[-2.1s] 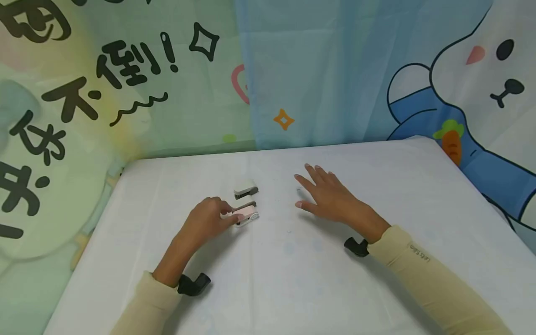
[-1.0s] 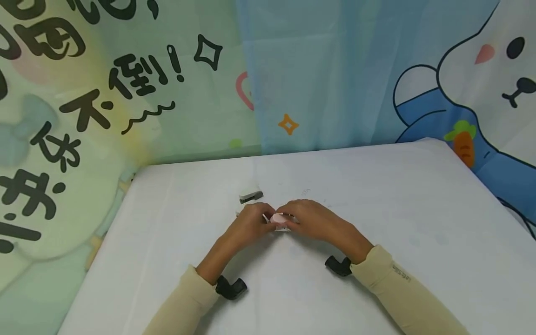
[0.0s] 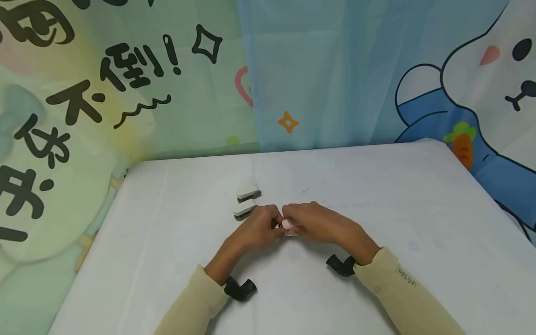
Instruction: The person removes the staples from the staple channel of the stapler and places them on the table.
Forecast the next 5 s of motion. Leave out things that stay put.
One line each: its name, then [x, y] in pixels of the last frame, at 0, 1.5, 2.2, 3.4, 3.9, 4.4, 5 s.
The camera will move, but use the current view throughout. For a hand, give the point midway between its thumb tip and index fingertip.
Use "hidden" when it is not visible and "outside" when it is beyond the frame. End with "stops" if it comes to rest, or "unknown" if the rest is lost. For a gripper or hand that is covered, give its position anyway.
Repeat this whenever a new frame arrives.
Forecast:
small strip of staples: hidden hidden hidden hidden [282, 215] [288, 180] [292, 178]
right hand: [300, 226] [305, 218] [298, 231] [296, 229] [295, 213] [301, 179] [304, 176]

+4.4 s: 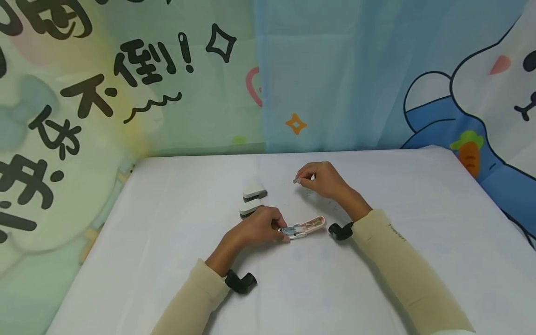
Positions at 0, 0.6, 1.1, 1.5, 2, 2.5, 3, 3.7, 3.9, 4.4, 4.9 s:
pink stapler: [302, 228] [299, 226] [301, 226] [302, 228] [307, 228] [321, 212] [329, 191] [347, 188] [352, 188] [358, 185] [354, 187]
left hand: [297, 233] [296, 232] [296, 232] [296, 232] [296, 232] [312, 217] [317, 200] [330, 196] [337, 197] [344, 195] [343, 193]
right hand: [309, 181] [311, 178] [316, 180] [320, 185] [322, 221] [332, 207] [338, 187] [358, 184] [364, 184] [370, 181] [361, 174]

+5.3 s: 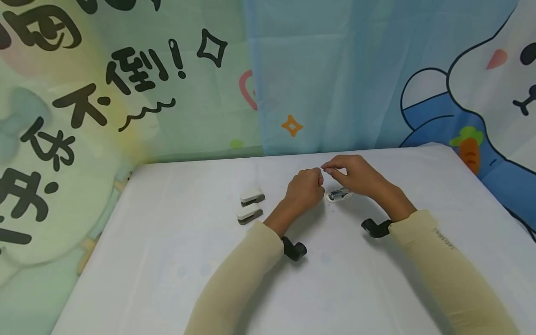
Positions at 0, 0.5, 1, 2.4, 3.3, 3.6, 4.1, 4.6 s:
white and olive stapler: [250, 214] [250, 214] [250, 214] [257, 211] [275, 218] [272, 219] [276, 218] [284, 219]
left hand: [327, 186] [304, 188] [267, 194] [265, 215] [280, 222] stops
right hand: [334, 170] [303, 186] [275, 199] [270, 208] [279, 221] [279, 219] [285, 215] [302, 214]

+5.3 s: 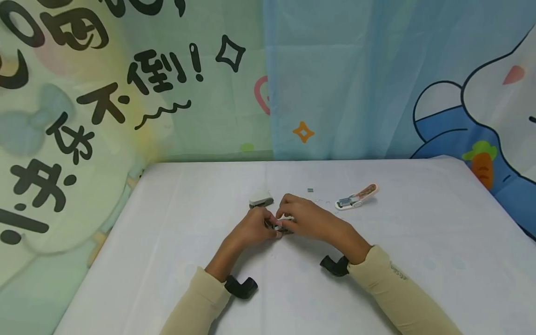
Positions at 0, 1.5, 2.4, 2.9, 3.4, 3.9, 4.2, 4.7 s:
white and olive stapler: [284, 226] [287, 226] [294, 222] [294, 221] [294, 222] [297, 222] [300, 223] [326, 221]
small strip of staples: hidden [281, 212] [304, 202] [308, 203] stops
left hand: [290, 229] [290, 229] [290, 229] [290, 229] [289, 228] [291, 229] [293, 229] [317, 228]
right hand: [289, 220] [296, 213] [318, 200] [321, 203] [319, 198] [313, 213] [316, 214] [342, 212]

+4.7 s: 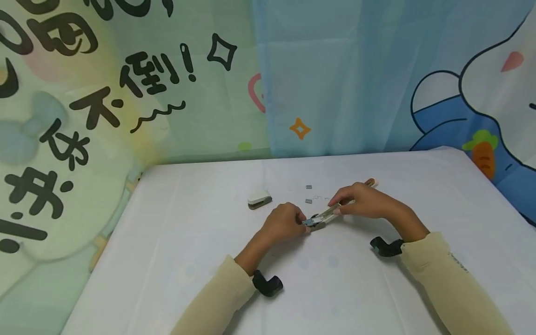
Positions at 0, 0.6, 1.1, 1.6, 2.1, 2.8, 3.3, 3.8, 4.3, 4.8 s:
white and olive stapler: [322, 219] [352, 216] stops
white and olive stapler: [260, 199] [260, 199] [260, 199] [260, 199] [260, 199] [259, 196] [270, 203] [278, 203] [271, 209] [271, 211]
left hand: [316, 225] [348, 224] [354, 220] [334, 201] [275, 191] [273, 199] [281, 205] [282, 209] [285, 210] [286, 212]
right hand: [340, 208] [374, 206] [377, 207] [331, 179] [282, 190] [270, 193] [283, 195] [296, 192] [285, 203] [286, 210]

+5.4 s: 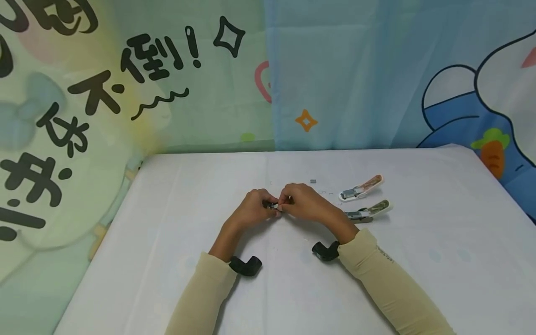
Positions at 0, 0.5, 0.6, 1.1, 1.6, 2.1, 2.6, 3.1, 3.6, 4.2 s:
white and olive stapler: [275, 207] [275, 207] [278, 205] [282, 211] [282, 212] [282, 212] [283, 211] [290, 214] [317, 225] [359, 231]
small strip of staples: hidden hidden [276, 202] [300, 193] [307, 205] [317, 206] stops
left hand: [290, 207] [288, 207] [286, 208] [280, 212] [281, 212] [281, 212] [282, 212] [290, 217] [313, 229] [351, 239]
right hand: [291, 206] [290, 204] [292, 202] [312, 193] [319, 203] [331, 205] [314, 204] [318, 208] [343, 217] [384, 220]

